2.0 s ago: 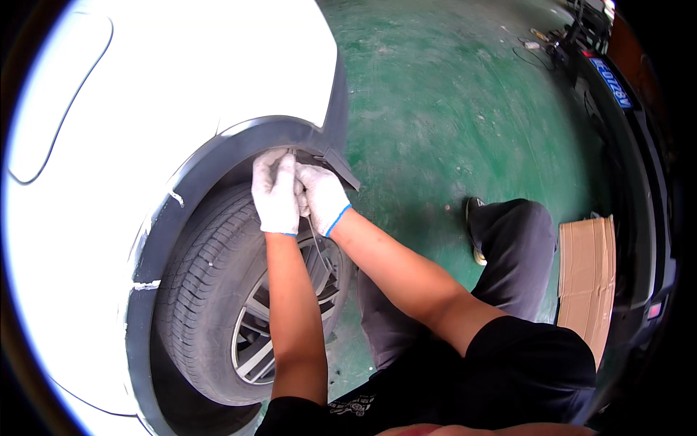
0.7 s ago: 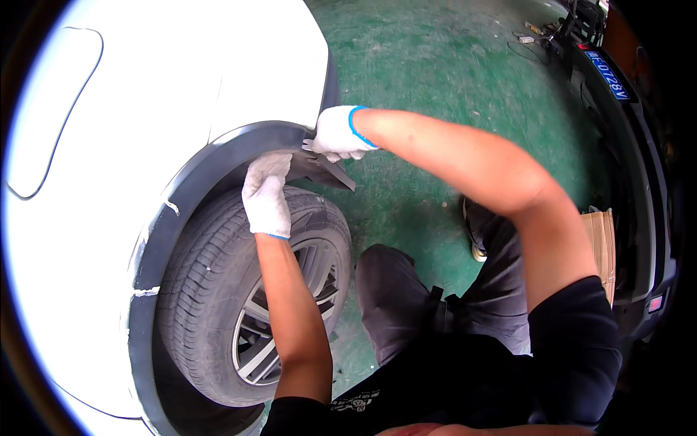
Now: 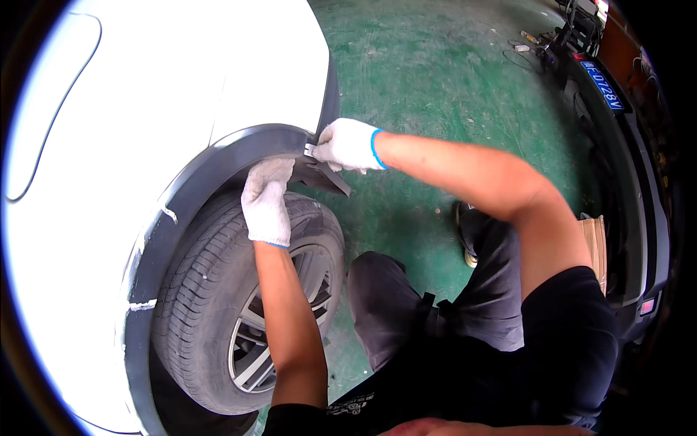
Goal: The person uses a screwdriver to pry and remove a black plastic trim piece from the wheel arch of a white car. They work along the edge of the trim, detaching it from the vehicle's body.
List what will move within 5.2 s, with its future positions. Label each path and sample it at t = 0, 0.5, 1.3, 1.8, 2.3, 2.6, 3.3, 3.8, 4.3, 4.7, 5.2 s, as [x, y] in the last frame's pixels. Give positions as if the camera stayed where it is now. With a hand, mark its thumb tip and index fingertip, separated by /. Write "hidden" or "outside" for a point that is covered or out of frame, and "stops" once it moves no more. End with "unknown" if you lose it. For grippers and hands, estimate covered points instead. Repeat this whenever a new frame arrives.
metal trim pry tool: [316, 152] [315, 153] [315, 147] [316, 148] [317, 164] [305, 172] [304, 174] [304, 175] [356, 193] [358, 169] [370, 183]
black plastic wheel arch trim: [164, 227] [156, 235] [175, 233] [157, 236] [149, 249] [149, 253] [155, 246] [153, 253] [155, 248] [167, 210] [147, 242]
left hand: [278, 186]/[276, 160] [276, 189]/[276, 161] [281, 188]/[282, 163] [280, 188]/[281, 161] [275, 181]/[274, 168] [274, 157]/[267, 170] [270, 150]/[260, 160] [268, 158]/[254, 166] [272, 156]/[258, 161] [289, 146]/[258, 157] [284, 194]/[271, 189]
right hand: [312, 153]/[328, 164] [313, 154]/[328, 166] [312, 149]/[326, 158] [312, 150]/[311, 154] [316, 170]/[322, 167] [303, 179]/[311, 176] [297, 180]/[304, 167] [297, 180]/[304, 166] [337, 192]/[333, 194] [337, 160]/[328, 168] [346, 172]/[343, 187]

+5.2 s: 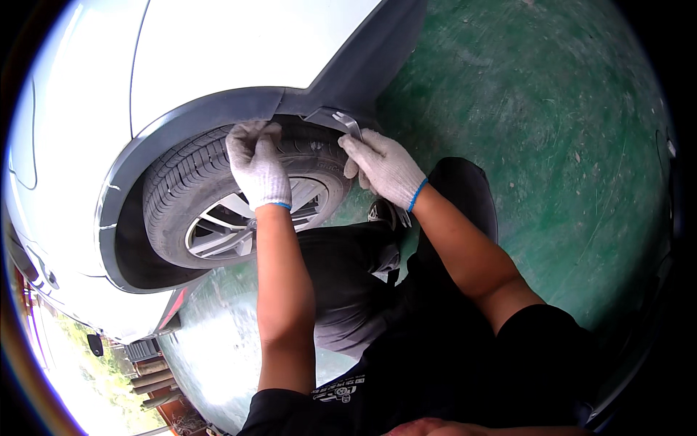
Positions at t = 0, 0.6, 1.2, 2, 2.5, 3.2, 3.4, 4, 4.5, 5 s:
metal trim pry tool: [372, 166] [331, 137] [319, 148] [337, 143] [356, 115] [371, 89] [374, 92] [331, 171] [316, 160] [317, 154]
left hand: [269, 133]/[256, 124] [276, 100]/[256, 96] [281, 107]/[272, 98] [254, 90]/[254, 97] [255, 87]/[260, 93] [255, 92]/[251, 88] [253, 93]/[249, 89] [241, 102]/[242, 92] [252, 100]/[246, 93] [252, 99]/[247, 92]
right hand: [345, 141]/[343, 149] [308, 108]/[301, 120] [297, 104]/[289, 126] [290, 85]/[297, 120] [288, 80]/[305, 116] [287, 80]/[318, 108] [284, 79]/[314, 111] [295, 112]/[295, 131] [279, 100]/[281, 125] [276, 88]/[281, 125]

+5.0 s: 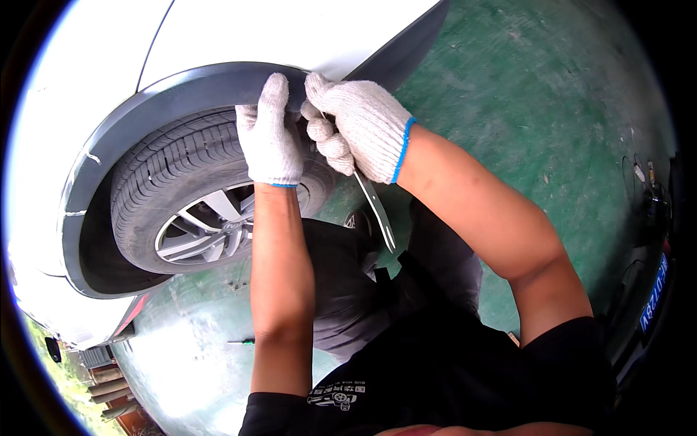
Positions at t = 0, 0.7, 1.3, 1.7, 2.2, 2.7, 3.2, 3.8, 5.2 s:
metal trim pry tool: [346, 153] [325, 170] [288, 158] [318, 171] [328, 167] [378, 151] [409, 111] [330, 88] [295, 164]
black plastic wheel arch trim: [96, 150] [96, 151] [99, 144] [99, 141] [102, 146] [97, 147] [95, 149] [98, 150] [124, 144]
left hand: [279, 83]/[272, 74] [272, 82]/[264, 74] [250, 88]/[263, 75] [245, 82]/[269, 68] [241, 90]/[256, 71] [250, 82]/[273, 86] [267, 72]/[258, 70] [291, 87]/[271, 69] [301, 95]/[302, 76]
right hand: [313, 75]/[312, 115] [316, 105]/[303, 145] [303, 95]/[283, 121] [314, 96]/[297, 127] [314, 110]/[304, 136] [329, 100]/[338, 139] [350, 72]/[359, 110] [317, 95]/[317, 79] [253, 69]/[259, 120]

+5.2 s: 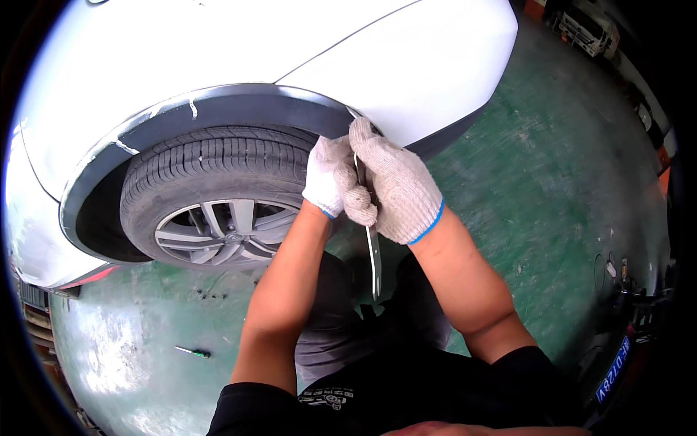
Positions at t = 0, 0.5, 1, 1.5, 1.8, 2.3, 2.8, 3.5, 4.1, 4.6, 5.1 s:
metal trim pry tool: [366, 202] [368, 207] [377, 206] [448, 158] [433, 181] [399, 189] [399, 172] [386, 138] [330, 131] [349, 129] [362, 158]
black plastic wheel arch trim: [182, 113] [195, 111] [198, 102] [184, 108] [182, 109] [171, 116] [181, 113] [180, 115] [182, 133] [181, 125] [136, 180]
left hand: [357, 147]/[361, 132] [363, 143]/[361, 140] [357, 140]/[356, 127] [381, 138]/[365, 126] [385, 153]/[373, 137] [366, 158]/[358, 142] [373, 119]/[312, 121] [361, 119]/[300, 115] [357, 136]/[316, 137] [140, 114]/[162, 111] [191, 124]/[183, 130]
right hand: [363, 119]/[347, 158] [357, 116]/[346, 152] [345, 154]/[351, 179] [387, 139]/[400, 158] [420, 176]/[404, 166] [376, 168]/[375, 151] [368, 162]/[380, 148] [366, 115]/[359, 90] [317, 143]/[330, 119] [320, 141]/[335, 115] [352, 174]/[356, 145]

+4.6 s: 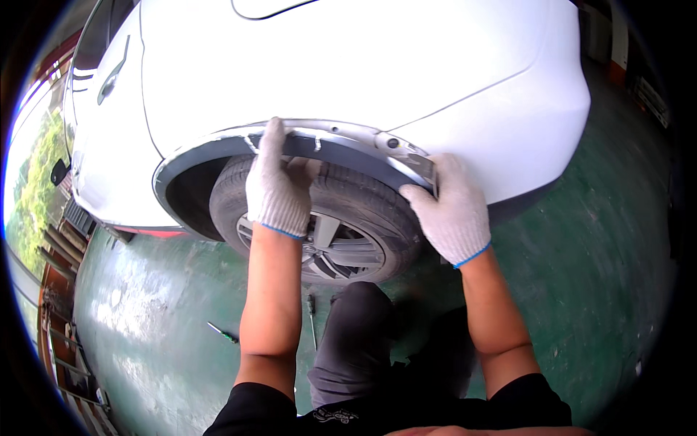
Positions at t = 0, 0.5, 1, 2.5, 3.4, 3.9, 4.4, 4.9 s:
metal trim pry tool: [435, 183] [440, 209] [481, 94] [251, 94] [193, 117] [174, 117] [184, 99] [190, 89]
black plastic wheel arch trim: [305, 144] [250, 171] [236, 164] [233, 171] [231, 180] [232, 181] [248, 177] [253, 181]
left hand: [272, 124]/[287, 126] [314, 146]/[302, 147] [323, 152]/[307, 152] [289, 159]/[287, 164] [305, 162]/[292, 169] [302, 138]/[301, 149] [305, 132]/[317, 152] [334, 140]/[315, 152]
right hand: [411, 187]/[426, 170] [429, 220]/[437, 197] [481, 50]/[453, 92] [225, 118]/[227, 115] [180, 139]/[180, 124] [159, 118]/[159, 139] [184, 98]/[178, 97] [191, 68]/[189, 75]

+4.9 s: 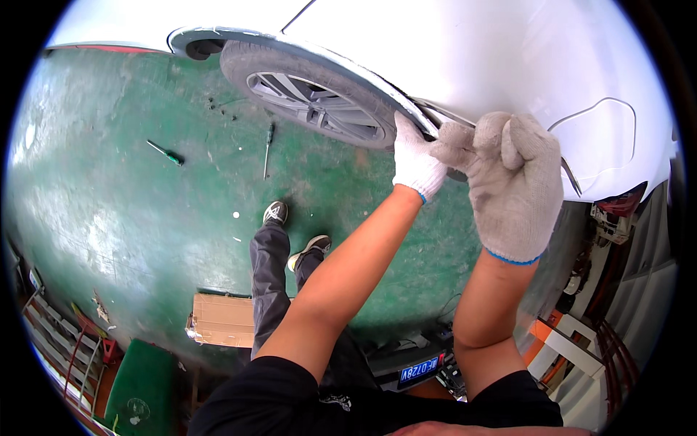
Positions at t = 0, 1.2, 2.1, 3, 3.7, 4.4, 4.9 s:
metal trim pry tool: [485, 131] [455, 160] [453, 153] [456, 153] [456, 150] [463, 152] [455, 149]
black plastic wheel arch trim: [340, 63] [352, 74] [353, 78] [362, 82] [361, 84] [362, 82] [349, 76]
left hand: [456, 133]/[429, 108] [445, 136]/[418, 107] [448, 139]/[421, 115] [447, 140]/[429, 114] [449, 142]/[425, 119] [447, 145]/[427, 121] [455, 145]/[430, 124]
right hand: [511, 136]/[504, 139] [474, 194]/[470, 170] [475, 190]/[464, 163] [474, 174]/[458, 147] [475, 173]/[458, 149] [482, 179]/[468, 152] [474, 168]/[462, 139]

